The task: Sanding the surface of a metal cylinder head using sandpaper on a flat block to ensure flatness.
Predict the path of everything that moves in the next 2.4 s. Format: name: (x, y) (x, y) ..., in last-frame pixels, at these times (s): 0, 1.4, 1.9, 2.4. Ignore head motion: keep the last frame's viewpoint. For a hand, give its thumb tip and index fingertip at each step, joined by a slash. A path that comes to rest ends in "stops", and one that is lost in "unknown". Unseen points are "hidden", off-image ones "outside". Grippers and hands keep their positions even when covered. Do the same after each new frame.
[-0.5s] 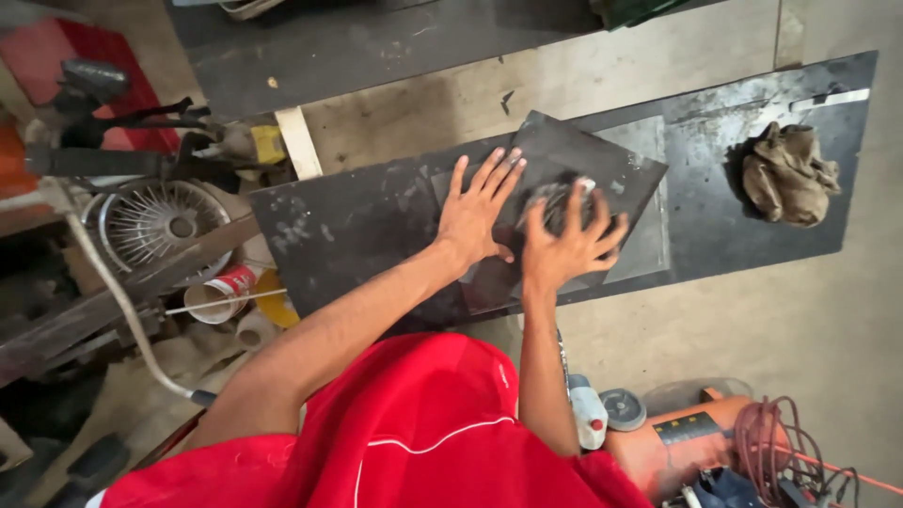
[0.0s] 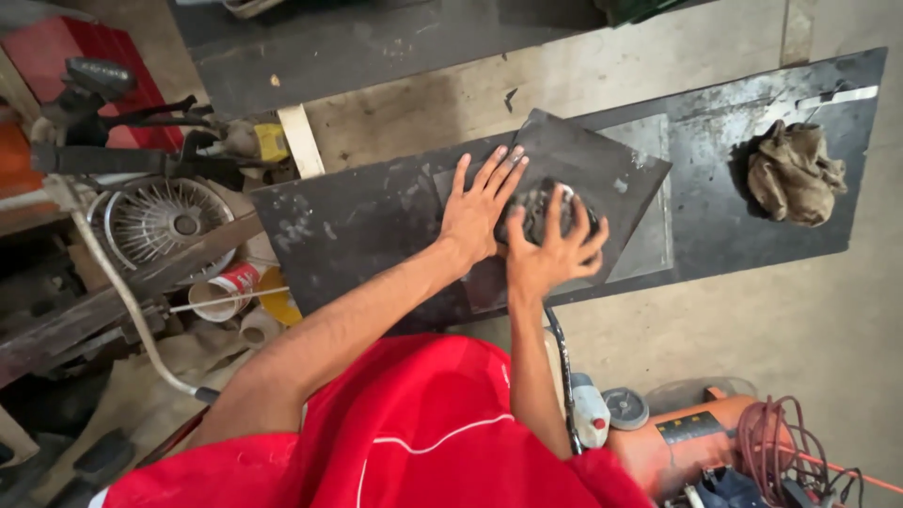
metal cylinder head: (546, 214) (567, 218) (563, 222) (554, 199)
right hand: (529, 216)/(566, 192) (557, 206)/(593, 184) (541, 223)/(574, 195) (520, 214)/(553, 185)

